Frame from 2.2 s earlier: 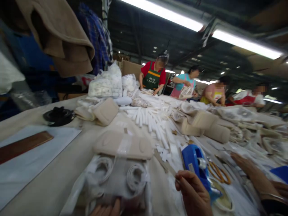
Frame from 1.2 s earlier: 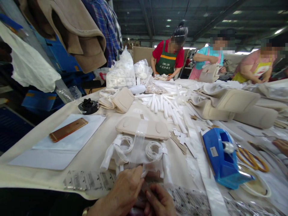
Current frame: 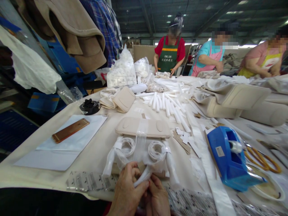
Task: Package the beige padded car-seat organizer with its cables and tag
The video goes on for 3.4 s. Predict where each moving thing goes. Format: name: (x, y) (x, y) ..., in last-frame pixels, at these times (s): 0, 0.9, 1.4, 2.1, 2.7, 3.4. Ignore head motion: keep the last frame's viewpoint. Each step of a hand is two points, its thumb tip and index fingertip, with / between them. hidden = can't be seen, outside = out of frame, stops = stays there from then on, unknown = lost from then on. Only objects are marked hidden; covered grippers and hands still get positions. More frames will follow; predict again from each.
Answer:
left hand: (144, 180)/(139, 168) (146, 179)/(148, 174) (147, 177)/(148, 172) (146, 185)/(149, 175) stops
right hand: (146, 179)/(147, 175) (148, 179)/(148, 178) (151, 176)/(151, 177) stops

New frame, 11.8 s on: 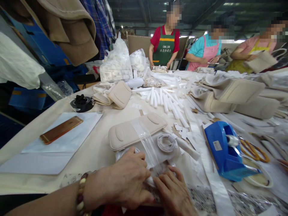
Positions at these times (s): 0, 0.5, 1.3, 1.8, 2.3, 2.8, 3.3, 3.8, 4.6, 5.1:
piece of clear tape: hidden hidden hidden hidden hidden (250, 165) (240, 192) hidden hidden hidden
left hand: (151, 195)/(143, 186) (149, 182)/(149, 184) unknown
right hand: (160, 189)/(153, 182) (163, 185)/(156, 184) (195, 194)/(187, 191) (269, 172)/(260, 171) (253, 161)/(246, 162) (259, 168)/(258, 170) (245, 190)/(244, 194) (152, 197)/(150, 195) (152, 187)/(150, 192) (155, 183)/(148, 190)

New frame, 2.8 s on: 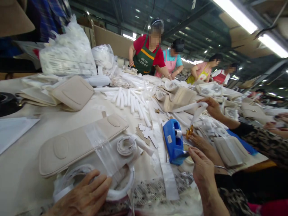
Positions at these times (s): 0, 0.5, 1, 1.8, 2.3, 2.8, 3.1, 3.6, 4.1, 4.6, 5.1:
piece of clear tape: (186, 151) (181, 173) hidden hidden hidden hidden hidden hidden hidden hidden hidden
left hand: (102, 196)/(112, 195) (102, 194)/(112, 195) (106, 197)/(104, 197) (102, 204)/(98, 205) (100, 199)/(103, 198) (105, 205)/(105, 198) (106, 199)/(104, 198) (107, 202)/(102, 199) (106, 199)/(103, 200) (107, 198)/(104, 198) (108, 211)/(104, 200)
right hand: (190, 152)/(190, 153) (182, 171)/(183, 174) (100, 214)/(101, 211) (103, 201)/(103, 207) (105, 196)/(101, 205) (101, 209)/(101, 209) (104, 207)/(102, 210) (105, 198)/(104, 201) (106, 198)/(111, 192) (113, 197)/(118, 194) (103, 206)/(111, 196)

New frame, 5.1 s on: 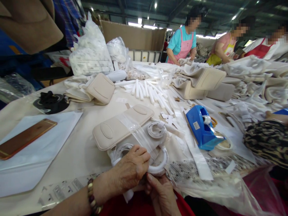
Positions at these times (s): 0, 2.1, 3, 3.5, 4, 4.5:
left hand: (151, 180)/(145, 172) (145, 164)/(149, 168) (150, 157)/(153, 162) (148, 158)/(153, 161) (149, 156)/(148, 163) (151, 161)/(157, 162)

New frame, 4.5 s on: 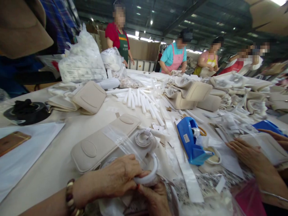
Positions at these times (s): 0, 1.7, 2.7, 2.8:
left hand: (137, 184)/(143, 184) (138, 176)/(140, 181) (135, 176)/(137, 175) (135, 176)/(137, 175)

